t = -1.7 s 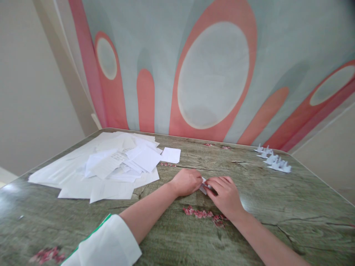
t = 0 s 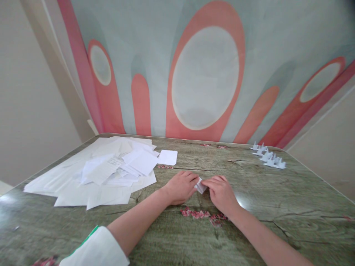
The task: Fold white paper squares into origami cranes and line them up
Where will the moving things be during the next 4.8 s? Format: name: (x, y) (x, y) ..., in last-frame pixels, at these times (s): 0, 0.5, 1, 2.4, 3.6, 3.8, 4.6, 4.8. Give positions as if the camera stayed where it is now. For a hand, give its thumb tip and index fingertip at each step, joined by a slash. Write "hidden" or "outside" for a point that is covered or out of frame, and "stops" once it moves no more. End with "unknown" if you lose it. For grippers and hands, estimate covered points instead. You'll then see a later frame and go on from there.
partly folded white origami crane: (200, 185) (202, 186) (200, 184) (200, 195) (199, 172) (198, 172) (198, 176) (198, 177)
left hand: (198, 191)/(201, 181) (198, 191)/(201, 189) (193, 203)/(204, 192) (195, 188)/(195, 188) (194, 178)/(195, 169) (198, 179)/(198, 168) (195, 178)/(199, 178) (195, 179)/(199, 178)
right hand: (211, 186)/(200, 186) (211, 184)/(201, 184) (210, 185)/(200, 182) (202, 181)/(202, 185) (207, 175)/(203, 176) (205, 177)/(202, 179) (207, 178)/(202, 177) (207, 178)/(203, 177)

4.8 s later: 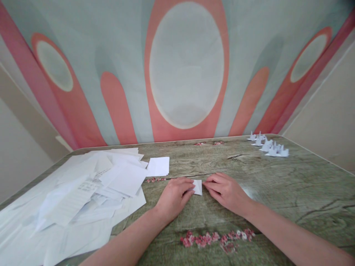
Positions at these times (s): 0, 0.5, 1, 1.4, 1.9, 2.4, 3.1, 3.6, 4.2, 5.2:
left hand: (194, 192)/(198, 189) (194, 192)/(198, 189) (195, 193)/(197, 187) (196, 196)/(197, 182) (195, 193)/(197, 183) (193, 194)/(193, 178) (192, 193)/(191, 178) (193, 194)/(193, 181) stops
right hand: (208, 187)/(203, 186) (208, 187)/(202, 187) (202, 195)/(200, 194) (200, 197)/(200, 194) (199, 197)/(199, 192) (199, 198)/(200, 194) (194, 198)/(199, 194) (205, 188)/(202, 190) (203, 183)/(197, 184) (201, 184)/(198, 186)

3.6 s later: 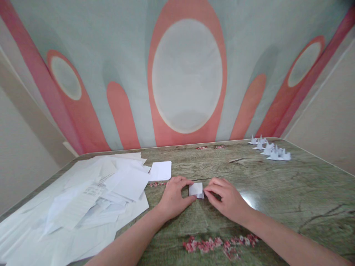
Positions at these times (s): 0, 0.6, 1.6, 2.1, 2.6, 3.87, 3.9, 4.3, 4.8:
right hand: (207, 192)/(204, 195) (204, 187)/(199, 188) (203, 188)/(200, 190) (201, 188)/(197, 189) (204, 191)/(200, 192) (200, 190)/(196, 190) (200, 191)/(197, 190) (200, 187)/(198, 194) (200, 191)/(194, 191)

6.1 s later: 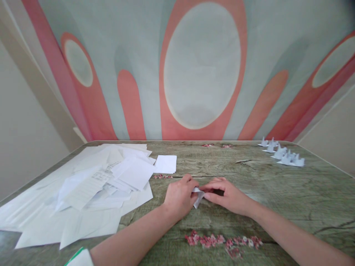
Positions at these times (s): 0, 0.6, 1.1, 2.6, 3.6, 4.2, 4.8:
left hand: (195, 193)/(199, 189) (193, 195)/(199, 191) (193, 197)/(197, 191) (197, 191)/(198, 191) (197, 191)/(199, 191) (200, 188)/(202, 191) (197, 187)/(198, 193)
right hand: (204, 196)/(199, 192) (206, 188)/(201, 189) (203, 191)/(202, 195) (204, 190)/(200, 189) (201, 192)/(198, 191) (201, 191)/(200, 192) (204, 190)/(204, 192)

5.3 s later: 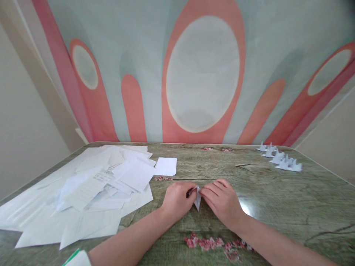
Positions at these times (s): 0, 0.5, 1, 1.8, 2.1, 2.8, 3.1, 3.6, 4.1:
left hand: (195, 191)/(197, 196) (198, 191)/(199, 193) (199, 190)/(202, 189) (198, 186)/(201, 186) (196, 189)/(202, 183) (196, 191)/(200, 191) stops

